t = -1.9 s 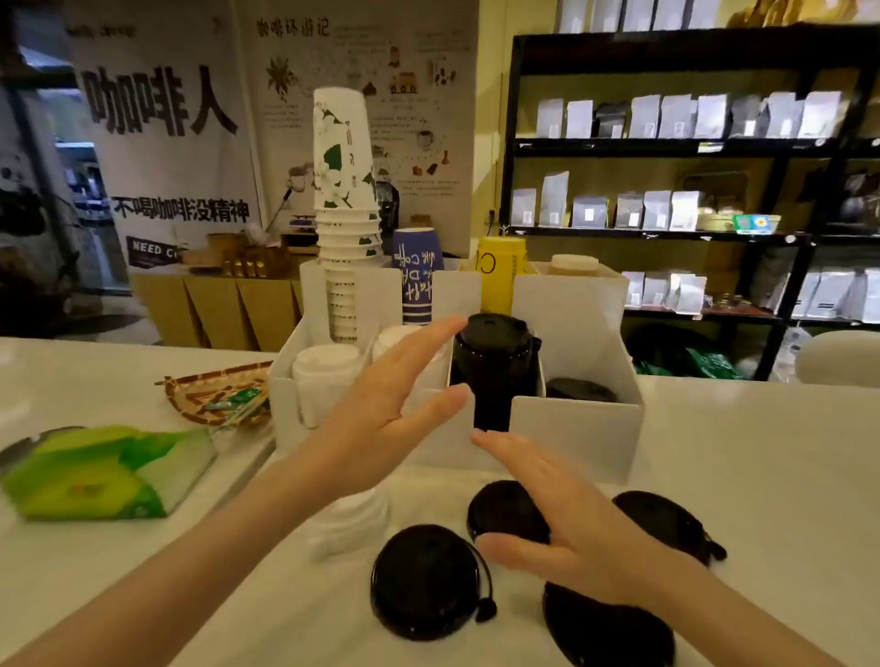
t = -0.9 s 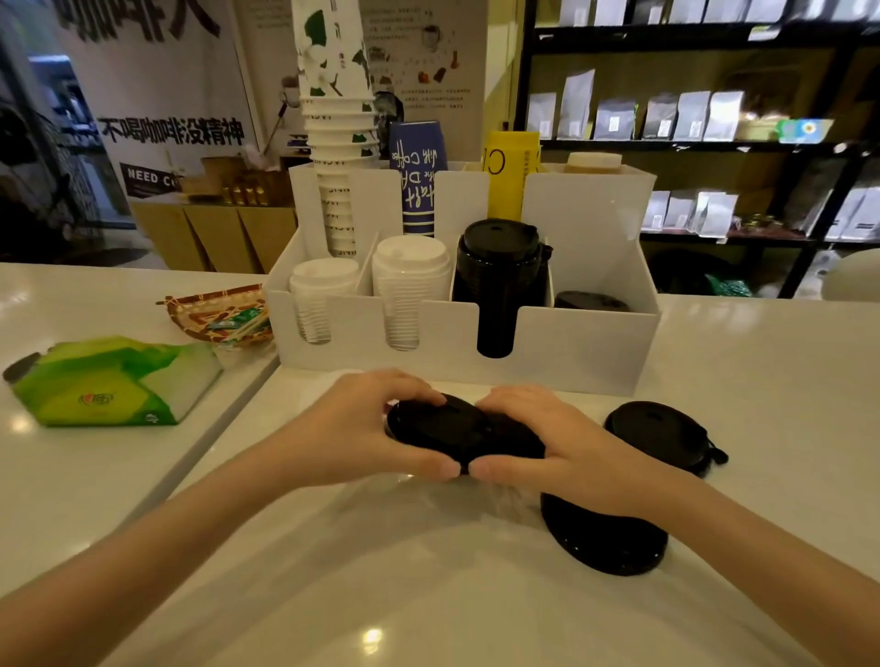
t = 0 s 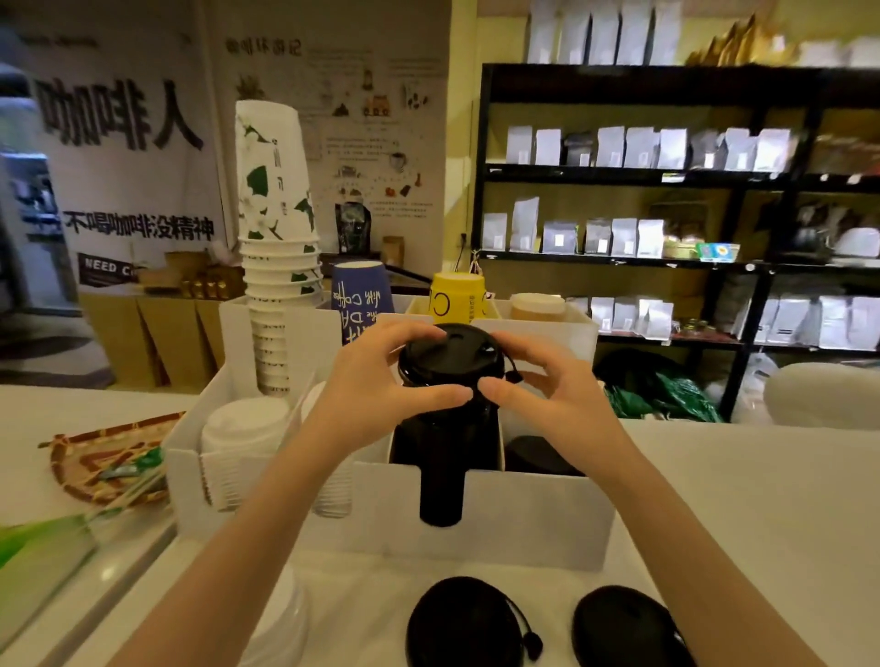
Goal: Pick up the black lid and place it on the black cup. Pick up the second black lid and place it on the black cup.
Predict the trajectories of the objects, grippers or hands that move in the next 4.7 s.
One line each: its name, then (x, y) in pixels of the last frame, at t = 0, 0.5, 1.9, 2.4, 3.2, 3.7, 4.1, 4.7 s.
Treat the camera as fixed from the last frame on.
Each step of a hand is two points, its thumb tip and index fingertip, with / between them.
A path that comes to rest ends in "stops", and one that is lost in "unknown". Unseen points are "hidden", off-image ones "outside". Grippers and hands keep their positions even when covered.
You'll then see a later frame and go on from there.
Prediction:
black plastic lid: (451, 358) (450, 379) (448, 391) (449, 380) (449, 380) (449, 380) hidden hidden
black plastic lid: (465, 629) (465, 629) (465, 629) (465, 629) (459, 608) (471, 424) (462, 356) (449, 378)
left hand: (473, 394)/(453, 331) (479, 402)/(443, 352) (463, 420)/(437, 366) (446, 479)/(428, 399) outside/(461, 562) (471, 471)/(479, 389) (468, 387)/(459, 323) (458, 408)/(446, 353)
right hand: (479, 379)/(478, 329) (481, 388)/(473, 358) (497, 448)/(494, 400) outside/(451, 565) (473, 665)/(446, 553) (498, 465)/(488, 385) (486, 373)/(492, 333) (480, 391)/(481, 351)

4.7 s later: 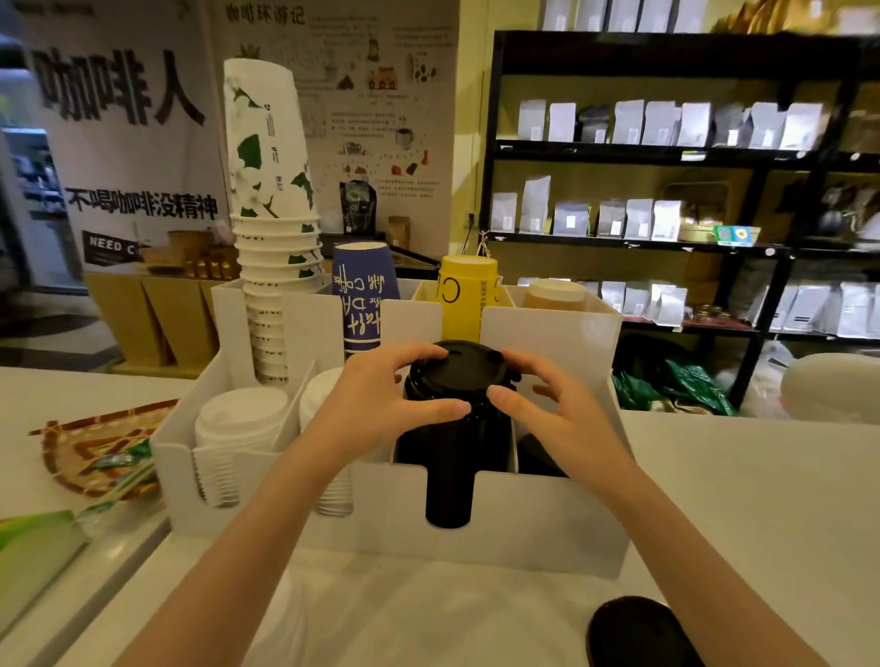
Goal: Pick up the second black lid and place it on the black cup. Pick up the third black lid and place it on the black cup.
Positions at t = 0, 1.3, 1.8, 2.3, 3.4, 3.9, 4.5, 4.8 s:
black plastic lid: (642, 638) (642, 638) (642, 638) outside (555, 407) (463, 348) (460, 369) (456, 368)
left hand: (468, 406)/(456, 344) (471, 411)/(477, 356) (609, 532)/(601, 424) outside/(663, 622) (552, 437)/(546, 372) (464, 370)/(452, 325) (459, 385)/(449, 339) (454, 383)/(449, 338)
right hand: (493, 387)/(494, 342) (537, 424)/(547, 358) outside/(657, 590) outside/(678, 615) (569, 454)/(580, 349) (478, 385)/(495, 317) (478, 396)/(490, 340) (466, 391)/(484, 339)

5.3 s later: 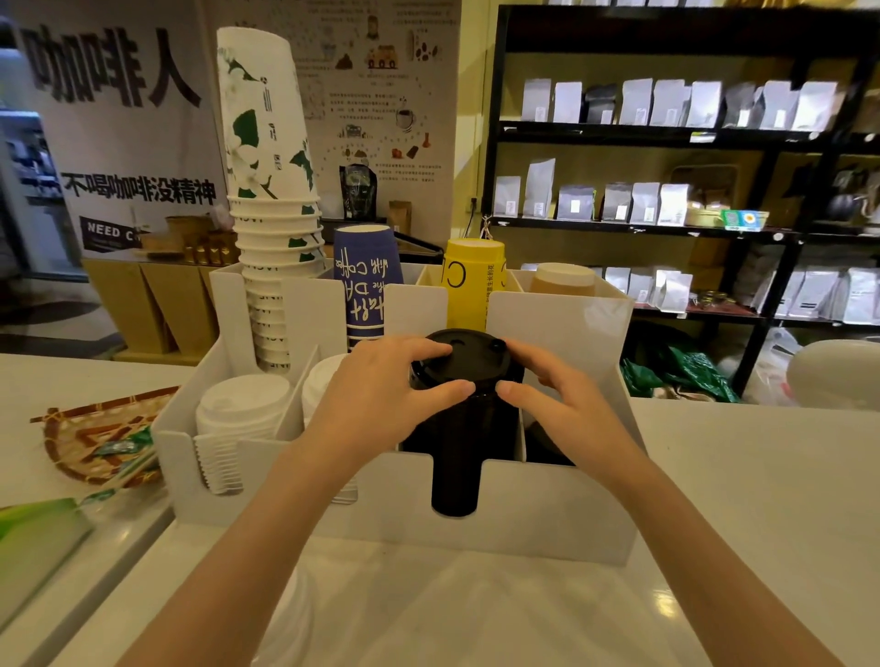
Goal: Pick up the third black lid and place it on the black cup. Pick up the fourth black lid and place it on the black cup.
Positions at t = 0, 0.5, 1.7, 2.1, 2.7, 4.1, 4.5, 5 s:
black plastic lid: outside outside outside outside (530, 465) (464, 356) stops
left hand: (474, 372)/(457, 324) (468, 379)/(452, 330) outside outside/(587, 640) (520, 604)/(556, 429) (473, 395)/(447, 313) (489, 398)/(469, 313) (485, 401)/(453, 316)
right hand: (496, 379)/(489, 332) (513, 385)/(529, 318) outside outside (587, 564)/(543, 422) (475, 375)/(499, 319) (493, 386)/(493, 330) (477, 387)/(485, 331)

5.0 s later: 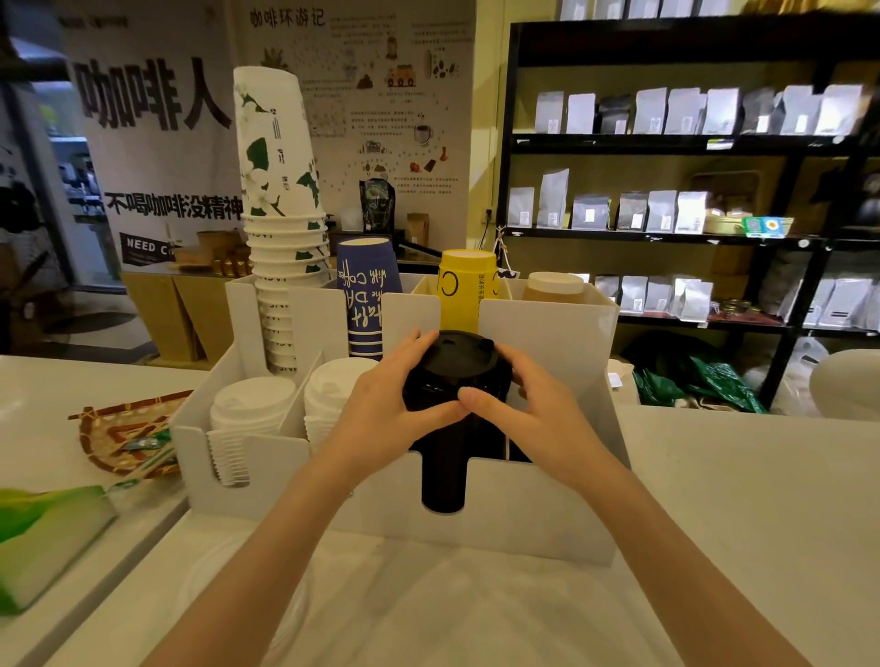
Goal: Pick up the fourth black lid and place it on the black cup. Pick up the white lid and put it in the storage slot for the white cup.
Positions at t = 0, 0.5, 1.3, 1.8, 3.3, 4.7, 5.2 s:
small stack of white lids: (247, 594) (247, 594) (247, 594) (247, 594) (255, 381) (251, 389) (251, 390)
left hand: (468, 401)/(442, 322) (465, 400)/(429, 323) (237, 498)/(250, 449) outside/(228, 525) (248, 404)/(237, 363) (220, 406)/(235, 368) (221, 408)/(233, 371)
right hand: (459, 388)/(470, 336) (457, 388)/(465, 347) (261, 578)/(282, 467) outside/(268, 536) (271, 385)/(270, 360) (252, 396)/(269, 380) (260, 398)/(275, 388)

